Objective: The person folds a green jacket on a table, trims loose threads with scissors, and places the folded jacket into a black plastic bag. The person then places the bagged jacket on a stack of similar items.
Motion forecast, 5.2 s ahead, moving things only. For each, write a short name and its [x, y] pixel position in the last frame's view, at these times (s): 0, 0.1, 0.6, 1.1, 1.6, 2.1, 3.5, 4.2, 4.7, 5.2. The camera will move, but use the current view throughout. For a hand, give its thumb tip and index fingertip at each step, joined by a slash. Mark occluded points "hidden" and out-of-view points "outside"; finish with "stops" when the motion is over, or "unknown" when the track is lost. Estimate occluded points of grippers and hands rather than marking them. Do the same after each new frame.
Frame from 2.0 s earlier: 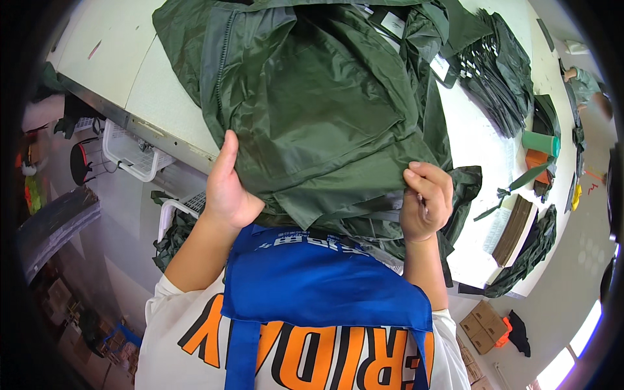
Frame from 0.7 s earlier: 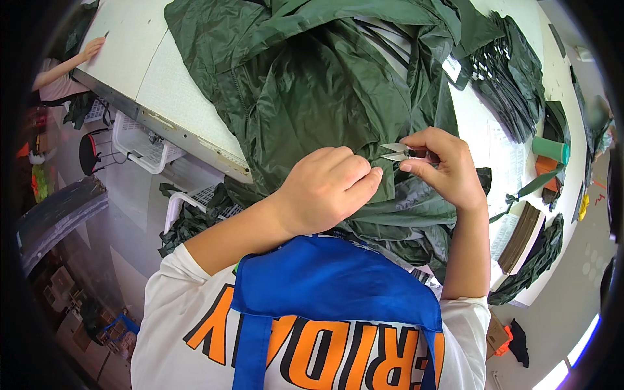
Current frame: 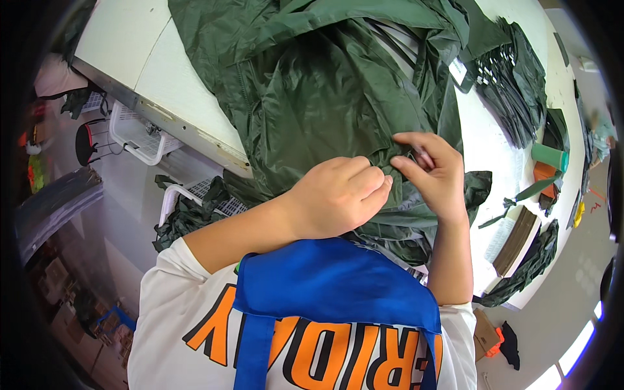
green jacket: [322, 107] [324, 108] [329, 90] [323, 86] [348, 93] [356, 102] [367, 96] [366, 96] [323, 91] [333, 88]
small thread scissors: [421, 156] [402, 153] [393, 142] [386, 134] hidden hidden [473, 201] hidden hidden hidden
left hand: [374, 191]/[383, 185] [377, 191]/[383, 187] [353, 189]/[361, 181] [407, 70]/[390, 43] [420, 184]/[442, 167] [452, 154]/[463, 170] [456, 146]/[459, 161] [456, 165]/[462, 162] [438, 228]/[452, 187] [379, 107]/[397, 97]
right hand: [398, 160]/[404, 150] [399, 160]/[401, 149] [448, 59]/[438, 57] [383, 143]/[377, 135] [492, 184]/[483, 162] [488, 171]/[482, 159] [450, 210]/[485, 203] [500, 249]/[504, 219] [446, 223]/[445, 186] [442, 197]/[455, 194]

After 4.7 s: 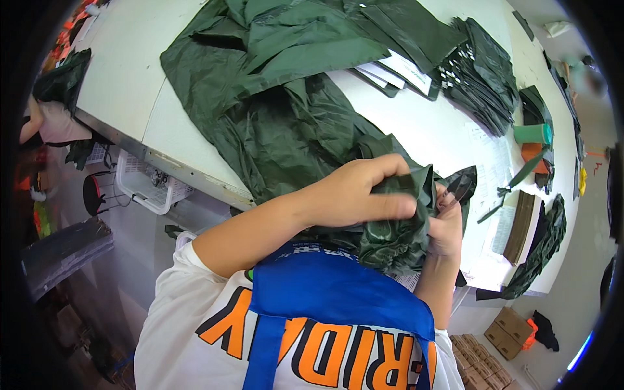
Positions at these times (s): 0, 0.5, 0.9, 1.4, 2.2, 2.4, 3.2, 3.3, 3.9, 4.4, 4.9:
green jacket: [297, 127] [304, 123] [312, 134] [326, 135] [302, 126] [288, 131] [309, 111] [327, 103] [282, 107] [271, 129] [272, 132]
small thread scissors: hidden hidden hidden hidden [357, 128] [316, 122] [466, 38] [475, 34] [380, 83] [302, 135] [303, 158]
left hand: [406, 213]/[416, 180] [344, 131]/[356, 119] [309, 67]/[301, 27] [295, 160]/[298, 155] [311, 154]/[316, 135] [309, 153]/[315, 143] [293, 96]/[289, 83] [299, 81]/[292, 69] [190, 137]/[197, 133] [209, 160]/[194, 141] [257, 155]/[247, 148]
right hand: [422, 213]/[418, 184] [412, 191]/[417, 183] [364, 208]/[375, 166] [494, 188]/[494, 174] [349, 136]/[351, 133] [316, 134]/[291, 105] [412, 52]/[408, 47] [458, 37]/[454, 33] [386, 74]/[379, 65] [301, 144]/[306, 137] [300, 168]/[307, 162]

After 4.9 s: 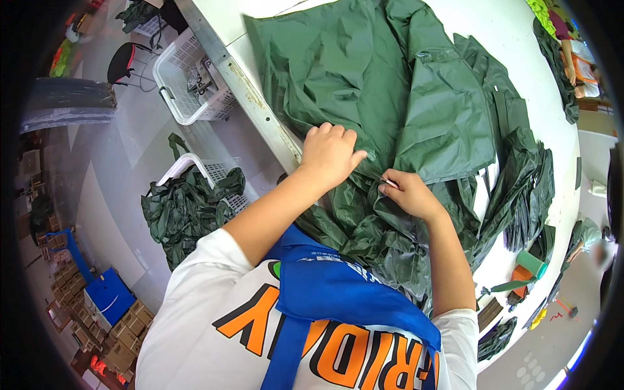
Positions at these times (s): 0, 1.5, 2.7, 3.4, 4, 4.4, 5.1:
green jacket: [380, 141] [407, 152] [413, 155] [451, 219] [447, 216] [429, 208] [434, 208]
small thread scissors: [389, 182] [442, 185] [460, 201] hidden hidden [490, 262] [490, 262]
left hand: [353, 151]/[349, 139] [401, 177]/[411, 173] [422, 215]/[424, 209] [442, 112]/[439, 117] [457, 83]/[447, 91] [456, 87]/[446, 96] [425, 147]/[447, 133]
right hand: [382, 189]/[389, 187] [423, 193]/[428, 192] [438, 197]/[444, 202] [484, 251]/[491, 255] [473, 292]/[487, 288] [411, 279]/[419, 269] [440, 235]/[440, 224]

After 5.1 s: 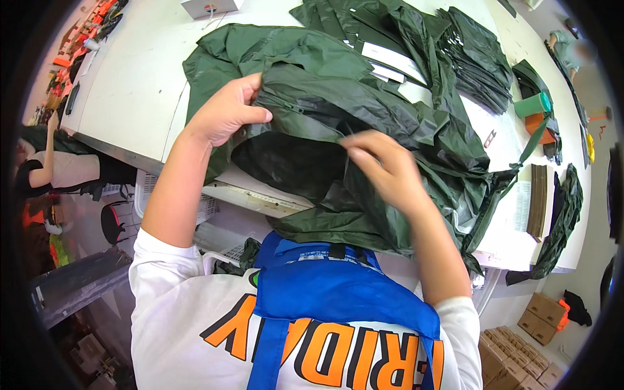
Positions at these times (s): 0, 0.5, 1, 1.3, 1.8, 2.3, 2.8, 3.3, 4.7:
green jacket: [331, 141] [348, 150] [359, 150] [355, 140] [369, 144] [348, 161] [351, 158] [335, 153] [337, 153]
left hand: [273, 113]/[288, 88] [321, 89]/[322, 87] [340, 78]/[343, 75] [257, 32]/[274, 28] [160, 33]/[176, 25] [325, 132]/[333, 117] [380, 185]/[380, 181] [362, 172]/[356, 163] [324, 145]/[320, 140]
right hand: [360, 156]/[356, 148] [329, 117]/[345, 136] [363, 116]/[373, 136] [423, 164]/[433, 182] [486, 223]/[485, 235] [439, 222]/[445, 215] [436, 211]/[439, 210] [459, 207]/[462, 205] [386, 170]/[392, 168]

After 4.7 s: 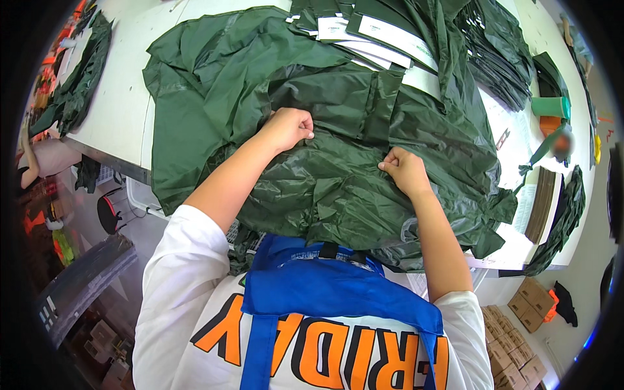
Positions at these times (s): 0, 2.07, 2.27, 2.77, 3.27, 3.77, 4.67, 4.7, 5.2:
green jacket: [327, 146] [262, 166] [261, 171] [267, 176] [257, 180] [255, 180] [259, 151] [253, 152] [249, 137]
left hand: [311, 137]/[307, 132] [217, 152]/[223, 139] [229, 162]/[233, 146] [256, 178]/[248, 155] [242, 169]/[238, 150] [252, 200]/[248, 179] [169, 126]/[170, 114] [167, 132]/[168, 119] [165, 174]/[165, 153]
right hand: [382, 167]/[389, 164] [268, 207]/[254, 199] [274, 217]/[257, 208] [280, 228]/[264, 217] [276, 214]/[262, 210] [277, 198]/[277, 196] [378, 215]/[375, 212] [377, 193]/[375, 189] [259, 51]/[275, 29]

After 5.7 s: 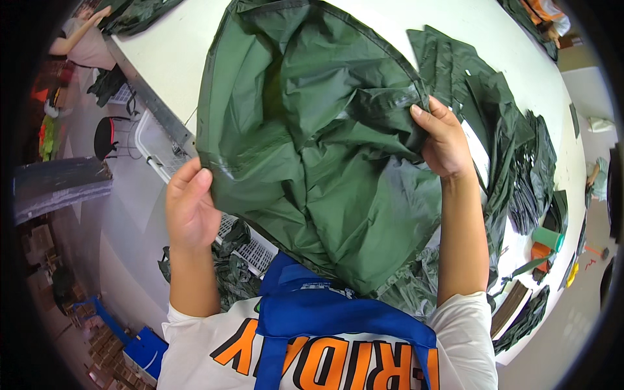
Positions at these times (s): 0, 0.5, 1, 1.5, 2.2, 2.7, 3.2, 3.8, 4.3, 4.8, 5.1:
green jacket: [327, 151] [362, 178] [362, 204] [400, 260] [384, 201] [398, 338] [419, 143] [490, 166] [426, 163] [470, 198] [421, 186]
left hand: [204, 173]/[219, 154] [249, 211]/[255, 206] [213, 163]/[217, 155] outside [219, 88]/[207, 77] outside unknown
right hand: [413, 107]/[399, 96] [458, 174]/[446, 152] [504, 258]/[515, 260] [499, 328]/[496, 322] [435, 318]/[435, 303] outside/[504, 388] unknown

